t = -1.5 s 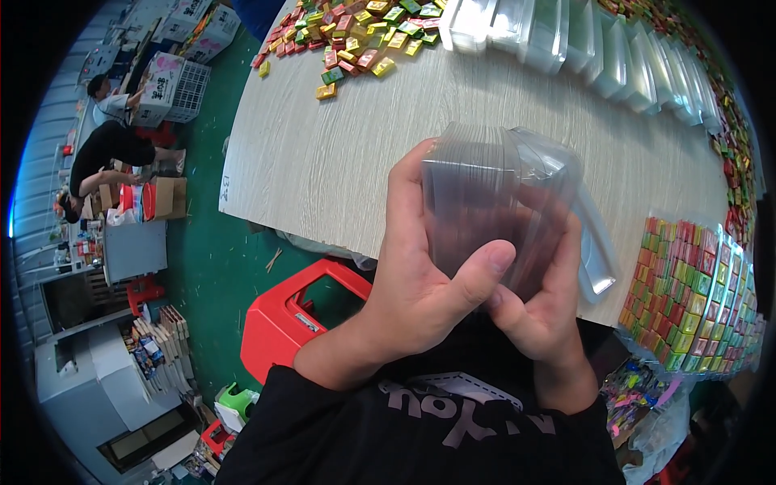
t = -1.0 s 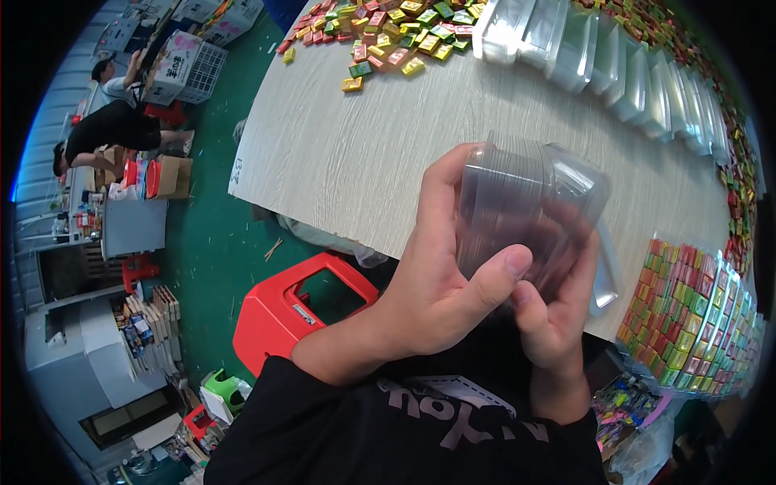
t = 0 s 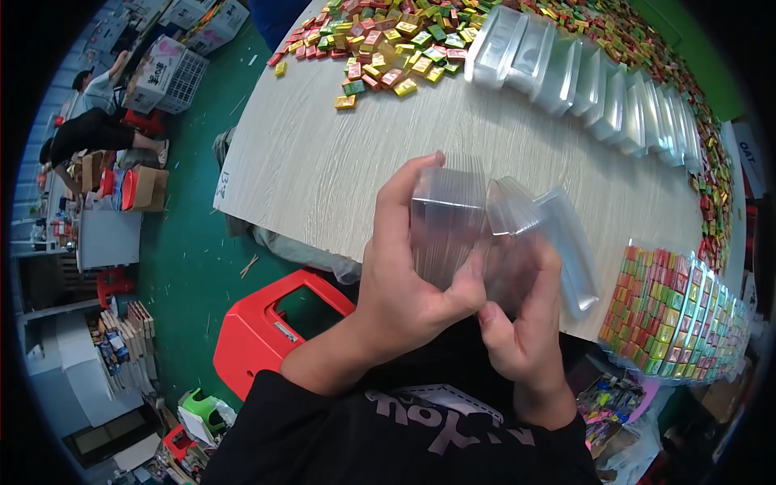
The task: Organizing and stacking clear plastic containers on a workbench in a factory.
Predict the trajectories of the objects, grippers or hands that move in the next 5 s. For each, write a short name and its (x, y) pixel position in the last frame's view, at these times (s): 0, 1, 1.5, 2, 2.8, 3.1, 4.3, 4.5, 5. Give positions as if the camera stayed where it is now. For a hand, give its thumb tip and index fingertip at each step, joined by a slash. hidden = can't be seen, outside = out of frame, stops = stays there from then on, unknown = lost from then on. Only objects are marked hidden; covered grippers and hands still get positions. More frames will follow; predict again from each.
tall stack of clear plastic containers: (458, 230) (398, 217) (408, 210) (409, 210) (411, 221) (402, 222) (411, 222) stops
small stack of clear plastic containers: (567, 249) (567, 249) (560, 235) (556, 236) (534, 210) (681, 188) (701, 198) (705, 200) (701, 169)
left hand: (474, 262)/(426, 156) (440, 254)/(393, 152) (425, 235)/(414, 148) (420, 225)/(420, 154) (410, 224)/(413, 155) (404, 223)/(406, 156) (411, 215)/(410, 156) (400, 214)/(407, 159) (406, 218)/(410, 157)
right hand: (484, 312)/(520, 226) (494, 298)/(536, 234) (587, 287)/(601, 234) (553, 280)/(573, 226) (525, 260)/(549, 204) (670, 291)/(714, 213) (688, 209)/(700, 190) (698, 264)/(705, 200) (703, 201)/(701, 158)

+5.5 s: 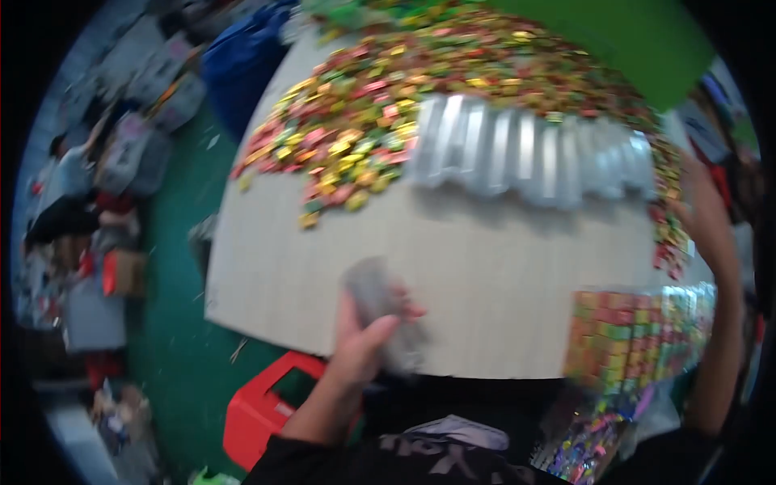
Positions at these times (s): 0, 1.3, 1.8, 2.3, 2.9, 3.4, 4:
tall stack of clear plastic containers: (383, 313) (462, 318) (464, 315) (464, 314) (476, 318) stops
left hand: (393, 315)/(383, 271) (475, 347)/(454, 273) (483, 341)/(455, 273) (483, 335)/(449, 271) unknown
right hand: (677, 204)/(680, 153) (474, 365)/(479, 316) (484, 343)/(485, 314) (472, 355)/(484, 309) (482, 364)/(494, 316) (488, 359)/(494, 314) (477, 363)/(493, 310)

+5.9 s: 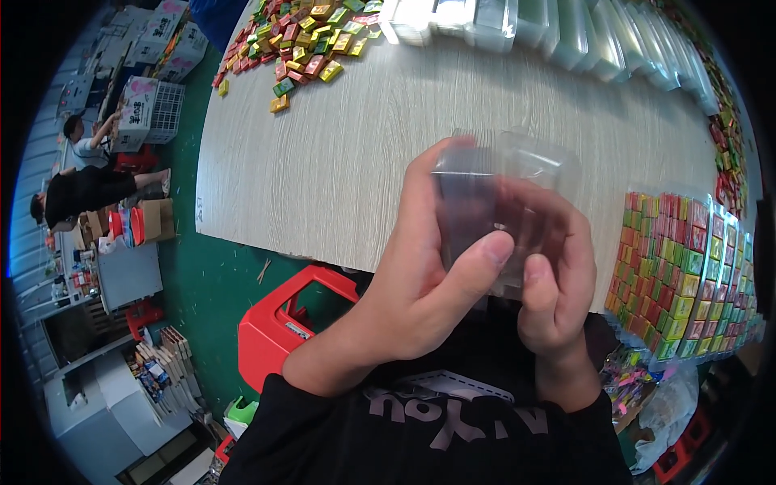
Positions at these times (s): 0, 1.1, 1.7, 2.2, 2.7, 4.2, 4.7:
right hand: (521, 261)/(526, 188) (492, 271)/(520, 179) (501, 270)/(524, 180) (490, 262)/(514, 184) (504, 263)/(520, 185) (505, 263)/(522, 180) (511, 268)/(528, 183)

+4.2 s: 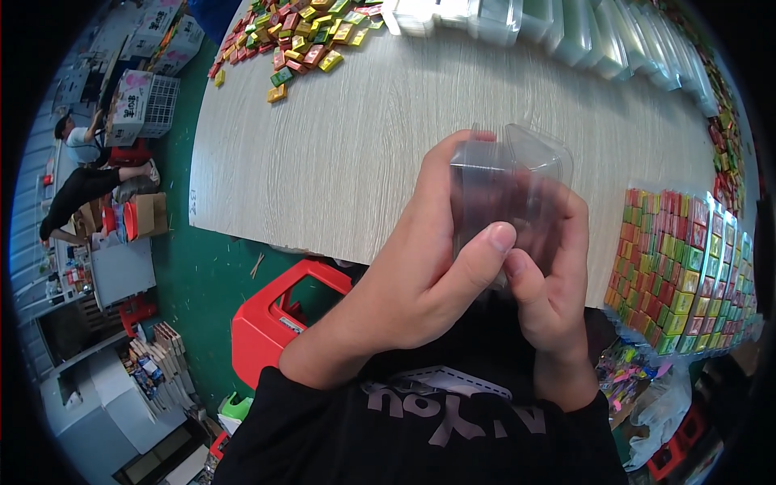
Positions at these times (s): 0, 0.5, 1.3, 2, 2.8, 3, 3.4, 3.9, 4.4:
tall stack of clear plastic containers: (504, 200) (513, 201) (523, 203) (515, 198) (521, 202) (517, 203) (519, 204) (525, 208) (524, 208)
left hand: (506, 230)/(480, 138) (508, 233)/(487, 141) (512, 239)/(491, 145) (513, 233)/(486, 136) (518, 242)/(490, 146) (520, 240)/(490, 148) (521, 249)/(491, 149) stops
right hand: (510, 256)/(527, 173) (516, 261)/(534, 176) (528, 246)/(548, 172) (506, 251)/(533, 169) (529, 254)/(543, 174) (515, 260)/(538, 171) (506, 272)/(536, 175) (516, 258)/(541, 176) (494, 275)/(536, 175)

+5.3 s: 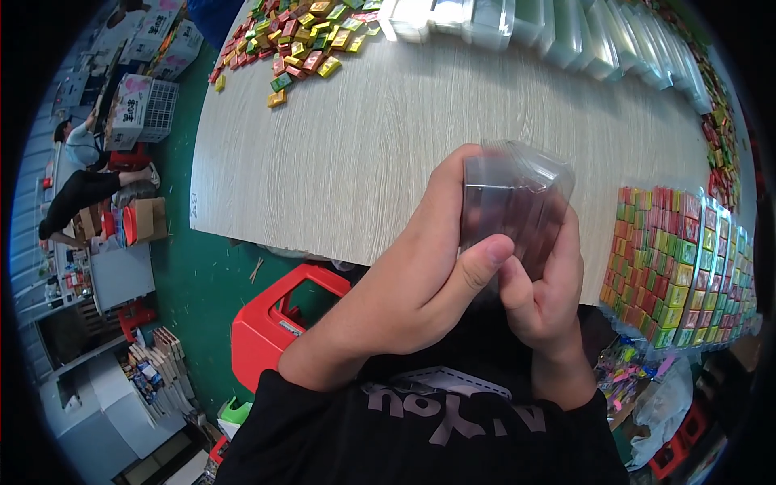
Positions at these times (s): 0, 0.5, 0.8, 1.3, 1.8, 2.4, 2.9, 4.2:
tall stack of clear plastic containers: (514, 209) (494, 208) (492, 206) (502, 206) (519, 206) (519, 206) (520, 207) (510, 202)
left hand: (510, 243)/(492, 155) (485, 227)/(466, 147) (495, 229)/(460, 144) (520, 243)/(466, 142) (520, 239)/(474, 148) (532, 245)/(484, 146) (531, 238)/(481, 146) (513, 225)/(470, 145)
right hand: (502, 261)/(531, 180) (492, 268)/(518, 186) (491, 260)/(513, 181) (499, 270)/(517, 177) (525, 260)/(538, 168) (510, 277)/(533, 174) (498, 279)/(527, 176) (498, 265)/(515, 178)

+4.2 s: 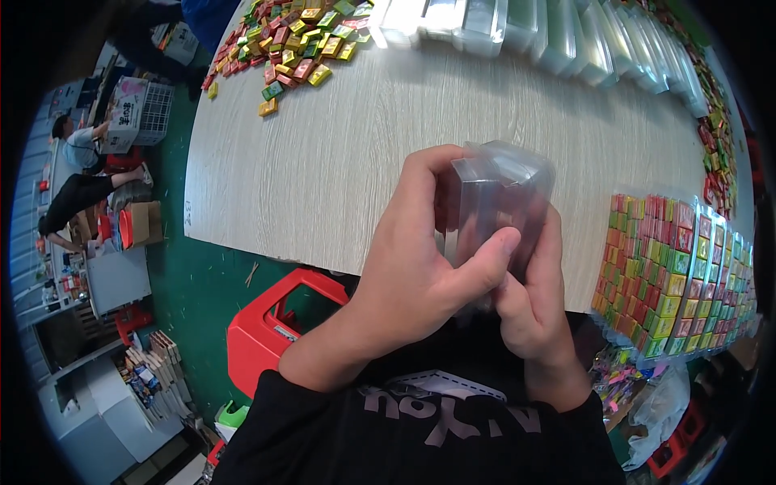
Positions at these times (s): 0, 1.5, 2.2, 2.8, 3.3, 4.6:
left hand: (503, 236)/(460, 155) (509, 245)/(471, 160) (502, 239)/(458, 161) (509, 249)/(460, 156) stops
right hand: (487, 276)/(506, 187) (498, 274)/(516, 187) (490, 272)/(501, 187) (479, 286)/(501, 188) (489, 277)/(510, 189) (474, 292)/(510, 190)

